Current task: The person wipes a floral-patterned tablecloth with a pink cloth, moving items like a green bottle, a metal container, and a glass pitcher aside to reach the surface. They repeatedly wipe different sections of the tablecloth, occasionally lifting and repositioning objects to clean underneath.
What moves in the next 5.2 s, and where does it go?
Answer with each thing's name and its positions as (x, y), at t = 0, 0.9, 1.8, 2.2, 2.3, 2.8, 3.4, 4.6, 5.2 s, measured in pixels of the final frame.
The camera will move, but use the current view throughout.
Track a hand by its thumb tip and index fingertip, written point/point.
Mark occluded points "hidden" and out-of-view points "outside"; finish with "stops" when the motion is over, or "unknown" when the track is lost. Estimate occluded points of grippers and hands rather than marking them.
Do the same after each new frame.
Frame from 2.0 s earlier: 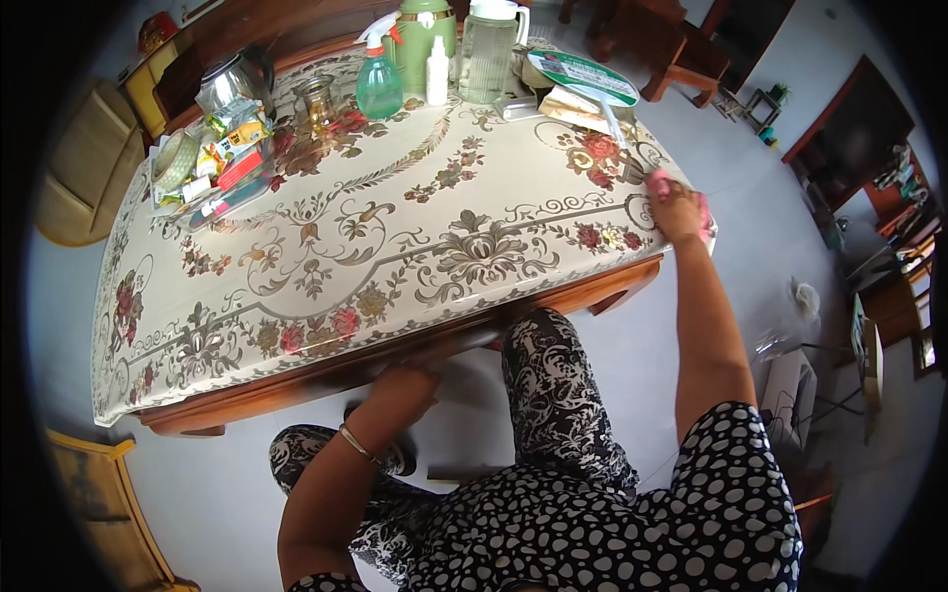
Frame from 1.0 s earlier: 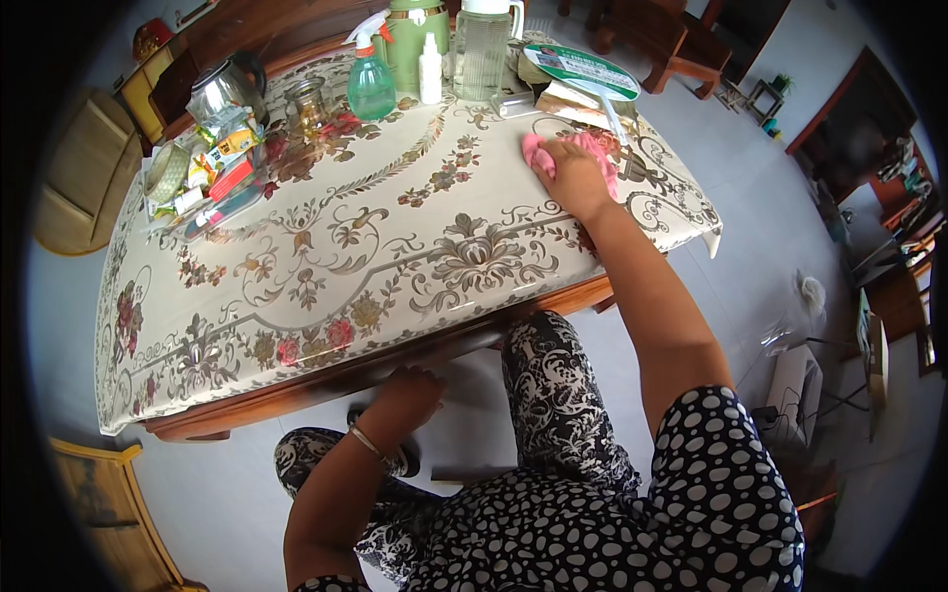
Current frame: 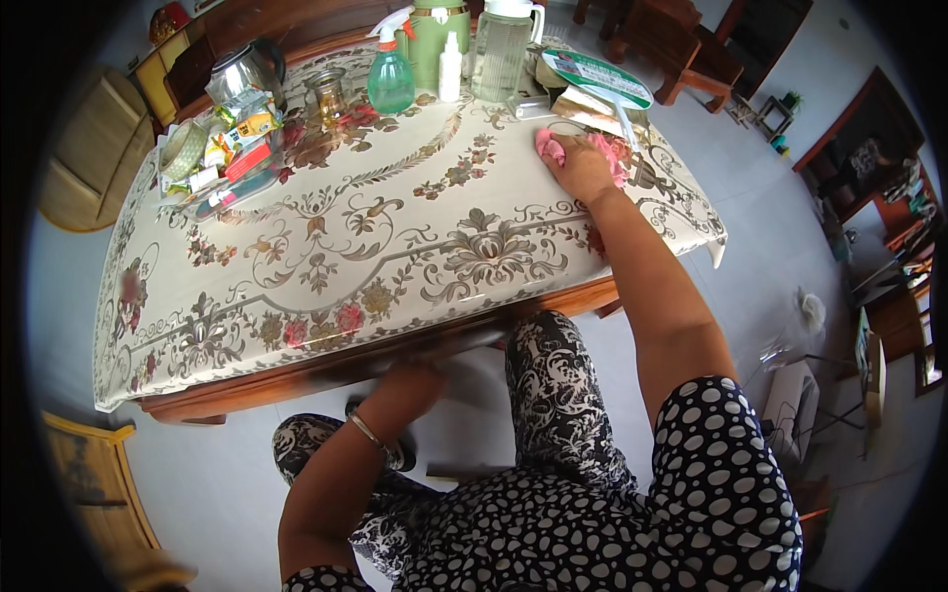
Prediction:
pink cloth: (581, 152) (658, 205) (472, 151) (585, 163) (620, 175) (696, 224) (454, 277) (366, 299) (691, 232)
left hand: (436, 395)/(434, 376) (430, 403)/(429, 383) (435, 379)/(433, 356) (428, 402)/(428, 381) (426, 403)/(425, 383) (434, 400)/(433, 386) (451, 391)/(454, 387) (434, 397)/(434, 383) (435, 411)/(437, 392)
right hand: (545, 156)/(551, 139) (629, 193)/(637, 183) (441, 164)/(447, 143) (558, 166)/(566, 148) (595, 176)/(605, 157) (673, 216)/(686, 205) (442, 299)/(418, 264) (364, 349)/(320, 337) (688, 244)/(682, 215)

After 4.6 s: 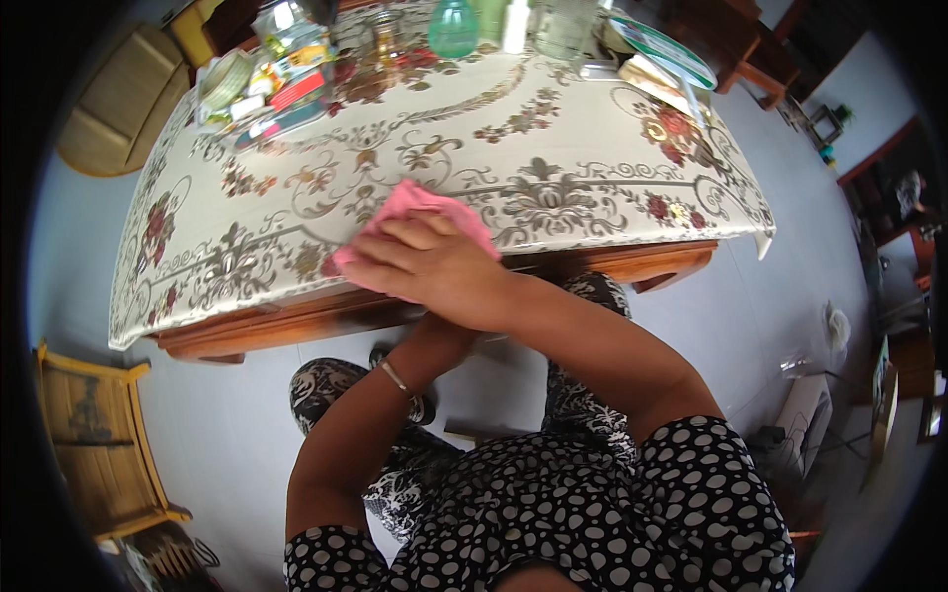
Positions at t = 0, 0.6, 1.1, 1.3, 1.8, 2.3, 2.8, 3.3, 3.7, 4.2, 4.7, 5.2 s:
pink cloth: (415, 237) (744, 219) (722, 224) (638, 224) (302, 272) (392, 163) (739, 193) (508, 184) (406, 146) (534, 89) (685, 181) (709, 190)
left hand: (466, 350)/(468, 335) (466, 365)/(470, 346) (478, 360)/(478, 354) (489, 358)/(488, 357) (496, 338)/(502, 334) (474, 349)/(482, 326) (471, 367)/(475, 345) (476, 368)/(482, 342) (480, 356)/(483, 336) (486, 364)/(487, 346) (475, 364)/(480, 344) (474, 366)/(473, 347)
right hand: (405, 289)/(359, 273) (739, 230)/(737, 201) (721, 240)/(713, 208) (635, 251)/(615, 210) (299, 314)/(266, 286) (359, 192)/(361, 149) (716, 177)/(732, 171) (466, 224)/(476, 173) (381, 173)/(372, 140) (502, 90)/(510, 75) (664, 186)/(674, 160) (687, 185)/(699, 169)

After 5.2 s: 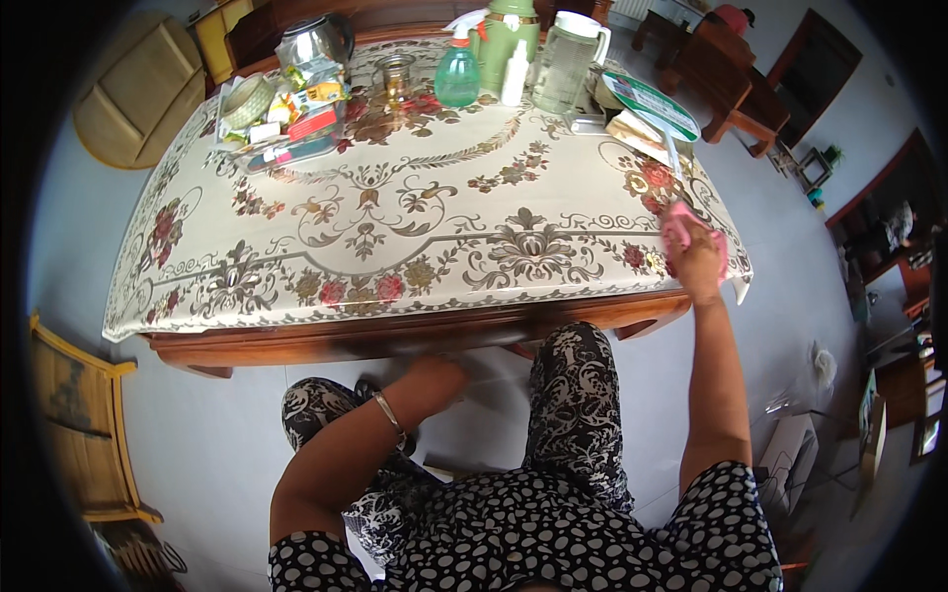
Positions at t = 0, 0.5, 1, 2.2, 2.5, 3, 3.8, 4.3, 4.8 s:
pink cloth: (692, 240) (394, 225) (498, 132) (662, 216) (565, 167) (520, 122) (489, 108) (423, 128) (416, 111)
left hand: (458, 400)/(458, 381) (458, 389)/(456, 376) (463, 390)/(463, 373) (463, 402)/(465, 385) (466, 394)/(464, 389) (476, 396)/(476, 394) (481, 409)/(481, 405) (490, 411)/(488, 410) (482, 415)/(480, 412)
right hand: (671, 235)/(683, 219) (370, 263)/(364, 220) (461, 141)/(470, 121) (633, 219)/(646, 194) (531, 177)/(542, 149) (484, 131)/(494, 111) (458, 118)/(464, 100) (389, 147)/(395, 121) (382, 120)/(394, 102)

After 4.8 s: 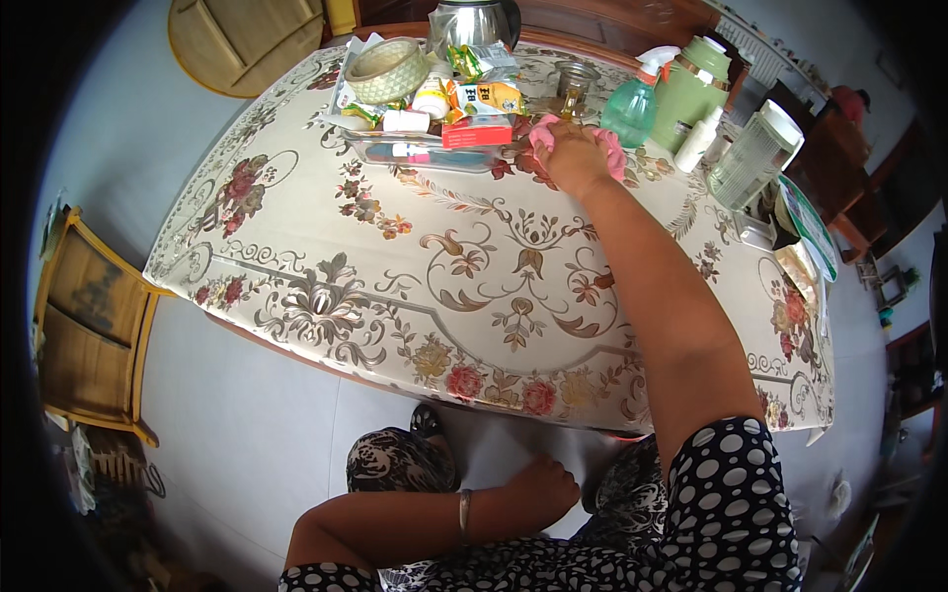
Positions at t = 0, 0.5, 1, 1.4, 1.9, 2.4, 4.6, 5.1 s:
pink cloth: (576, 148) (565, 145) (549, 229) (569, 196) (552, 141) (630, 178) (413, 287) (660, 279)
left hand: (553, 501)/(552, 497) (554, 490)/(553, 488) (557, 472)/(553, 468) (557, 489)/(554, 487) (551, 482)/(552, 477) (544, 480)/(550, 468) (597, 449)/(612, 423) (548, 446)/(573, 427)
right hand: (536, 145)/(552, 127) (525, 152)/(529, 130) (509, 268)/(500, 226) (527, 213)/(530, 177) (515, 145)/(524, 127) (594, 176)/(606, 157) (366, 316)/(371, 287) (619, 291)/(631, 254)

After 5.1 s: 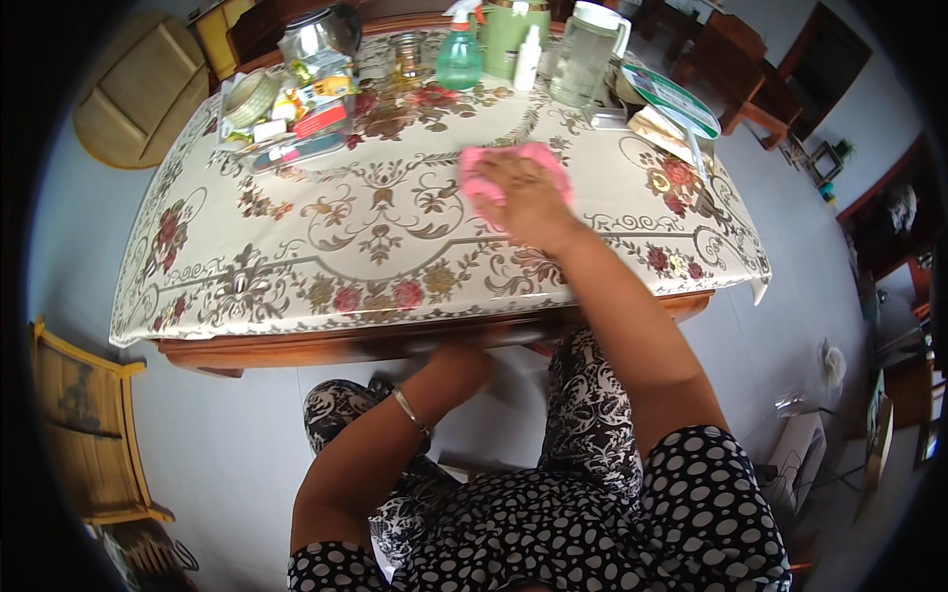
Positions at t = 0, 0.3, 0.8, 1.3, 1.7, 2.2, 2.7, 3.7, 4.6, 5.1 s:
pink cloth: (514, 181) (708, 215) (682, 204) (387, 179) (318, 213) (595, 167) (747, 235) (518, 115) (477, 148) (514, 119)
left hand: (480, 370)/(495, 344) (481, 392)/(482, 371) (489, 390)/(488, 389) (491, 378)/(491, 370) (511, 362)/(516, 334) (486, 390)/(488, 369) (479, 401)/(478, 380) (495, 412)/(496, 407) (495, 407)/(491, 397) (493, 389)/(488, 383)
right hand: (479, 202)/(482, 169) (690, 208)/(694, 196) (657, 198)/(669, 180) (356, 210)/(350, 181) (300, 251)/(290, 220) (561, 177)/(568, 151) (724, 216)/(737, 210) (477, 121)/(491, 102) (441, 171)/(450, 139) (477, 129)/(493, 103)

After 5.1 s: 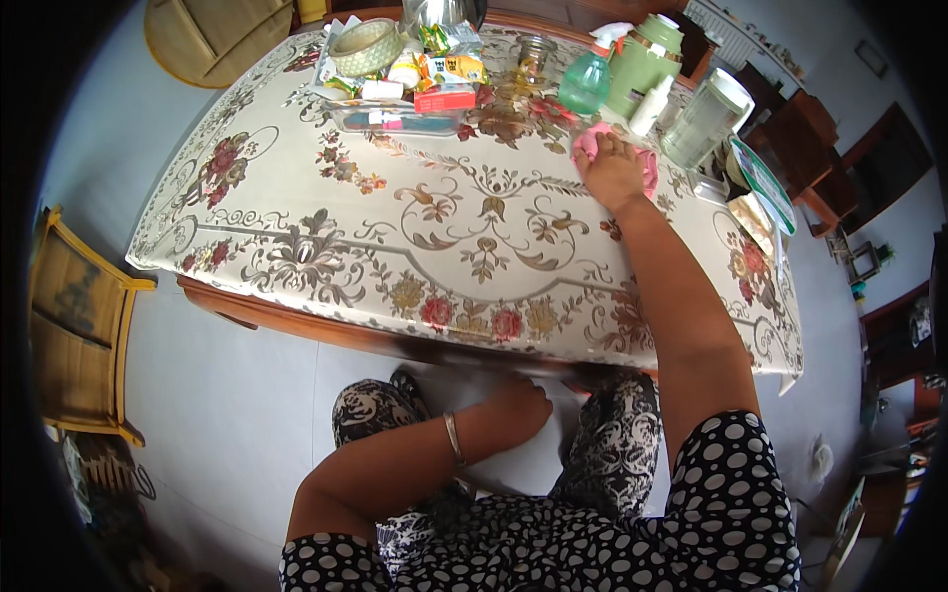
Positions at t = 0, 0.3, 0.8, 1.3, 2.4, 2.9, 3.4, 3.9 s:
pink cloth: (615, 158) (596, 222) (540, 227) (510, 150) (510, 192) (508, 176) (620, 194) (772, 307)
left hand: (533, 421)/(529, 413) (526, 411)/(522, 408) (540, 422)/(537, 420) (530, 416)/(526, 413) (517, 406)/(516, 401) (524, 412)/(522, 409) (532, 378)/(565, 360) (508, 418)/(512, 396)
right hand: (577, 157)/(597, 135) (556, 234)/(575, 195) (506, 249)/(503, 210) (470, 163)/(481, 138) (471, 211)/(478, 175) (466, 191)/(475, 154) (579, 200)/(594, 169) (757, 294)/(767, 282)

